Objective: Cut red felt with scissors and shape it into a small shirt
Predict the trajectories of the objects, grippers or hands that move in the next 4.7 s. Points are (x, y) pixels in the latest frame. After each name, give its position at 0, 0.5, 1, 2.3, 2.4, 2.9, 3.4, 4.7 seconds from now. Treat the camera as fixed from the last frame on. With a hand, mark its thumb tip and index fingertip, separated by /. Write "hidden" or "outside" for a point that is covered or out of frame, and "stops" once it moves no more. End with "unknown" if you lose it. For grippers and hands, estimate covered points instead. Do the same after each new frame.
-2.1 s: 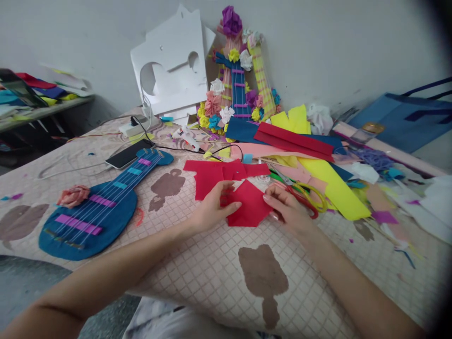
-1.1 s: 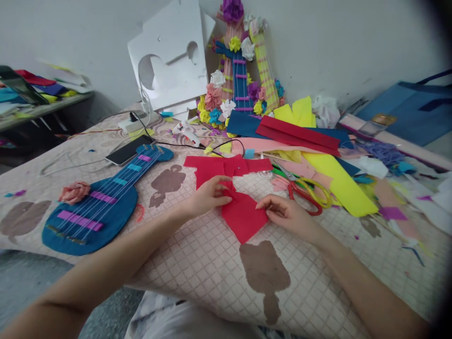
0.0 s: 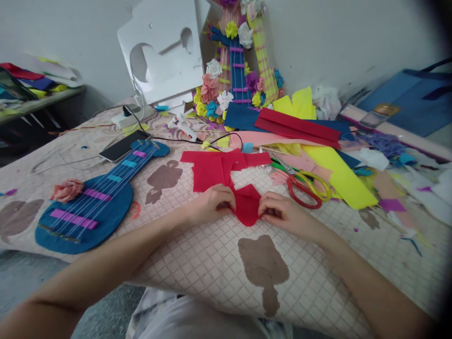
left hand: (232, 211)/(235, 213) (241, 216)/(243, 219) (241, 216)/(245, 210) (241, 219)/(241, 219) (241, 217)/(239, 219) (241, 214)/(243, 211) stops

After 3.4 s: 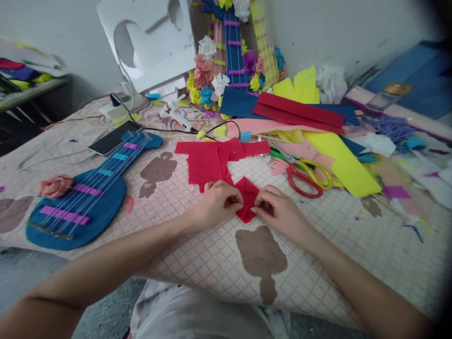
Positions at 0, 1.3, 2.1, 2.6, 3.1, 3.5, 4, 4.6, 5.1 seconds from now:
left hand: (237, 205)/(240, 208) (238, 204)/(240, 204) (239, 204)/(241, 205) (242, 204)/(240, 206) (241, 216)/(240, 207) (245, 220)/(240, 207) (242, 216)/(240, 204) (239, 205)/(241, 204) (239, 205)/(241, 205)
right hand: (256, 209)/(259, 210) (256, 207)/(258, 210) (257, 207)/(258, 210) (256, 207)/(254, 208) (251, 219)/(254, 209) (255, 211)/(254, 209) (255, 208)/(253, 206) stops

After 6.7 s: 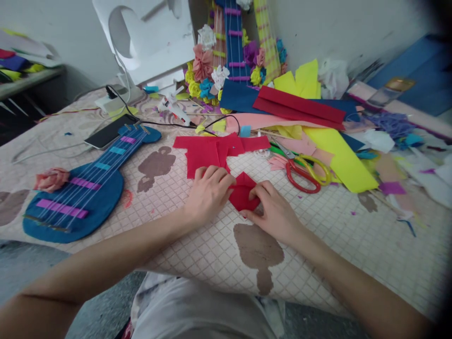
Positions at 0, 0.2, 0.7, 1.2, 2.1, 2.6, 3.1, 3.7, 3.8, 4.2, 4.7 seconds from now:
left hand: (233, 191)/(234, 190) (246, 206)/(249, 209) (242, 207)/(248, 207) (233, 188)/(234, 184) (234, 186)/(235, 175) (232, 190)/(231, 168) (235, 201)/(233, 199) (235, 196)/(233, 197) stops
right hand: (244, 210)/(251, 201) (246, 209)/(251, 201) (263, 197)/(267, 192) (266, 182)/(266, 181) (260, 188)/(258, 178) (264, 192)/(258, 190) (259, 198)/(254, 200) (257, 196)/(259, 200) stops

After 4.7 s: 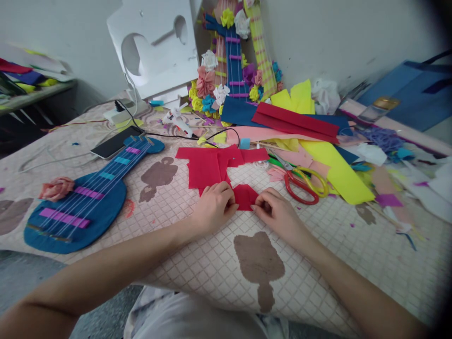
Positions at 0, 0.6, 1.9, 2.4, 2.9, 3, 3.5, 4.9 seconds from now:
left hand: (234, 204)/(231, 207) (233, 204)/(231, 207) (231, 203)/(235, 205) (233, 201)/(234, 201) (231, 194)/(230, 189) (231, 196)/(229, 194) (238, 198)/(238, 190) (236, 206)/(237, 206)
right hand: (256, 207)/(260, 211) (257, 207)/(260, 211) (260, 206)/(259, 206) (255, 204)/(257, 203) (267, 197)/(267, 197) (265, 198)/(265, 198) (262, 200)/(262, 199) (260, 209)/(255, 213)

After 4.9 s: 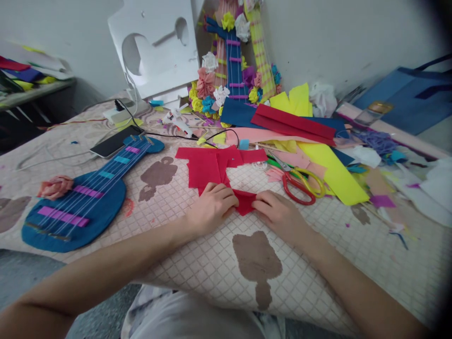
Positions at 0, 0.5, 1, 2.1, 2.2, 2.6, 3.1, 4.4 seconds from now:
right hand: (259, 209)/(253, 212) (256, 211)/(253, 210) (257, 211)/(255, 214) (255, 207)/(257, 211) (255, 206)/(258, 210) (255, 206)/(258, 210) (255, 206)/(258, 209) (254, 210)/(246, 200)

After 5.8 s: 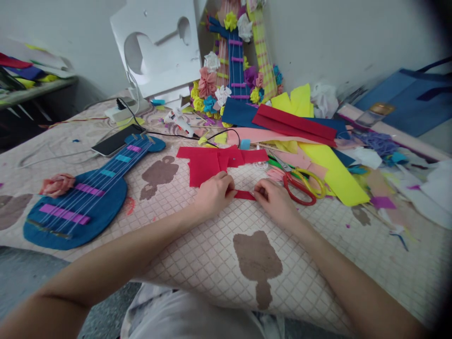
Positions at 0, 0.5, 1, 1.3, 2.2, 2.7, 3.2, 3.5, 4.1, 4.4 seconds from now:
left hand: (232, 191)/(231, 191) (233, 191)/(233, 191) (243, 195)/(241, 187) (246, 194)/(242, 194) (243, 189)/(242, 192) (244, 192)/(243, 195) (247, 193)/(244, 197) (237, 180)/(236, 184) (245, 193)/(242, 195) (242, 194)/(239, 194)

